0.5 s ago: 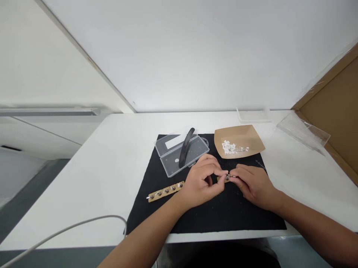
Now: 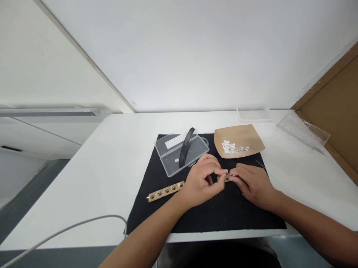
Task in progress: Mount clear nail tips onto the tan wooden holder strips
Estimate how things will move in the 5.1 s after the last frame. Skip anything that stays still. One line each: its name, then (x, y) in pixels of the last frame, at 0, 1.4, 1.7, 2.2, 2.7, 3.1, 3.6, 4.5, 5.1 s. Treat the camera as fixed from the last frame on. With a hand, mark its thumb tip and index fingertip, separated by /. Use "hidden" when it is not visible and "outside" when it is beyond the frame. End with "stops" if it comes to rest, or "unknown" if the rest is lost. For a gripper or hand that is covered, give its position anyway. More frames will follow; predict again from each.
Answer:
small clear nail tip: (229, 175) (227, 178) (229, 177) (229, 176) (229, 176) (230, 177) (231, 179) (230, 181) (228, 183)
left hand: (225, 175)/(227, 178) (223, 182)/(223, 185) (227, 183)/(227, 180) (225, 183)/(224, 182) (229, 181)/(229, 178) (228, 181)/(233, 176) (231, 183)/(231, 179) (227, 183)/(232, 184) (226, 180)/(229, 186)
right hand: (231, 177)/(231, 180) (230, 178)/(229, 185) (232, 176)/(230, 183) (230, 176)/(229, 182) (232, 175)/(231, 184) (232, 175)/(233, 185) (233, 176)/(234, 187) (232, 179)/(234, 190) (231, 180)/(232, 191)

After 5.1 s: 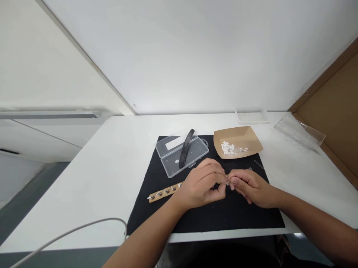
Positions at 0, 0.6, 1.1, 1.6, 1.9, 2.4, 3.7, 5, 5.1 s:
small clear nail tip: (228, 182) (228, 184) (228, 179) (234, 164) (234, 168) (235, 174) (235, 177) (239, 187) (239, 187)
left hand: (225, 179)/(228, 185) (225, 179)/(229, 185) (224, 174)/(227, 183) (216, 167)/(220, 171) (220, 150)/(224, 151) (230, 174)/(229, 166) (225, 183)/(222, 178) (237, 189)/(244, 184) (238, 192)/(243, 188)
right hand: (230, 180)/(231, 191) (229, 185)/(226, 192) (229, 182)/(227, 183) (234, 167)/(233, 166) (234, 169)/(235, 170) (233, 175)/(236, 177) (233, 178)/(235, 178) (233, 186)/(239, 190) (233, 189)/(240, 193)

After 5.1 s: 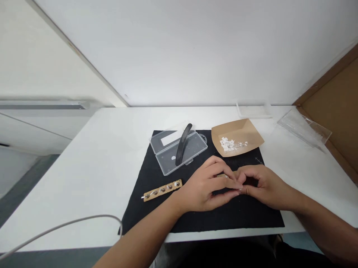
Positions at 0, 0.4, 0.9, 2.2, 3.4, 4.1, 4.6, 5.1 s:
small clear nail tip: (240, 188) (236, 188) (233, 177) (228, 177) (234, 169) (237, 173) (235, 172) (238, 174)
left hand: (238, 195)/(245, 191) (235, 190)/(239, 188) (230, 178)/(233, 175) (225, 178)/(225, 182) (231, 175)/(233, 171) (230, 183)/(228, 174) (227, 180)/(226, 177) (226, 180)/(227, 176)
right hand: (233, 190)/(240, 194) (232, 193)/(236, 196) (234, 179)/(235, 186) (229, 181)/(232, 182) (233, 172)/(230, 176) (238, 172)/(237, 175) (236, 172)/(236, 174) (238, 174)/(237, 174)

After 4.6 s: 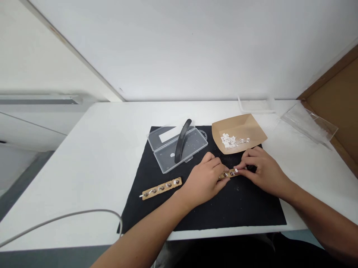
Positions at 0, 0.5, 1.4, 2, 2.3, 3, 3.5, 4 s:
small clear nail tip: (236, 170) (239, 171) (246, 165) (239, 180) (237, 176) (235, 170) (234, 173) (235, 174)
left hand: (228, 178)/(227, 174) (227, 177)/(228, 174) (231, 179)/(229, 171) (239, 182)/(242, 181) (236, 176)/(237, 177) (234, 171)/(233, 170) (233, 173)/(231, 174) (233, 174)/(233, 175)
right hand: (237, 169)/(238, 172) (239, 171)/(238, 171) (243, 168)/(241, 163) (237, 181)/(239, 176) (233, 182)/(233, 179) (236, 173)/(234, 174) (235, 174)/(236, 175) (235, 177)/(237, 181)

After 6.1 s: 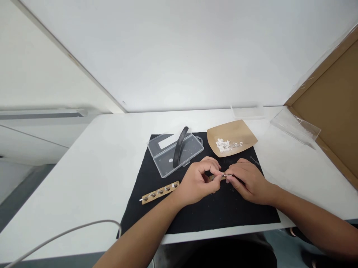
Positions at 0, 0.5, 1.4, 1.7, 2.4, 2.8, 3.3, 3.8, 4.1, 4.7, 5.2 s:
left hand: (225, 179)/(220, 181) (227, 178)/(222, 182) (228, 178)/(226, 179) (228, 178)/(225, 177) (224, 177)/(226, 177) (224, 176)/(228, 173) (224, 175)/(227, 174) (227, 182)/(228, 181) (228, 182)/(227, 181) (226, 178)/(228, 177) (226, 182)/(228, 180)
right hand: (228, 178)/(227, 182) (228, 176)/(226, 184) (229, 175)/(226, 181) (230, 174)/(230, 177) (228, 177)/(230, 180) (229, 178)/(229, 181) (231, 173)/(239, 189) (232, 182)/(237, 191) (229, 184)/(235, 190) (232, 172)/(241, 189) (231, 173)/(241, 191)

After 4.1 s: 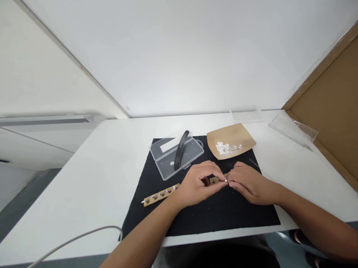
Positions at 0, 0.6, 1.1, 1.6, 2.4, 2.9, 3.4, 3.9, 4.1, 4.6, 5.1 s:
small clear nail tip: (227, 181) (228, 176) (227, 180) (226, 180) (227, 172) (225, 173) (225, 173) (223, 176) (222, 178) (225, 180) (227, 181)
left hand: (227, 183)/(226, 183) (226, 179)/(227, 178) (226, 183)/(227, 182) (223, 185)/(223, 182) (224, 175)/(228, 174) (225, 173)/(226, 175) (222, 174)/(225, 176) (222, 180)/(219, 184) (223, 182)/(217, 187) (229, 182)/(219, 187) (228, 186)/(226, 185)
right hand: (228, 185)/(234, 192) (231, 174)/(241, 190) (230, 175)/(240, 192) (226, 184)/(226, 183) (229, 176)/(230, 180) (228, 174)/(231, 180) (228, 174)/(234, 180) (226, 178)/(230, 183) (226, 181)/(228, 184) (227, 183)/(229, 190) (231, 183)/(232, 191)

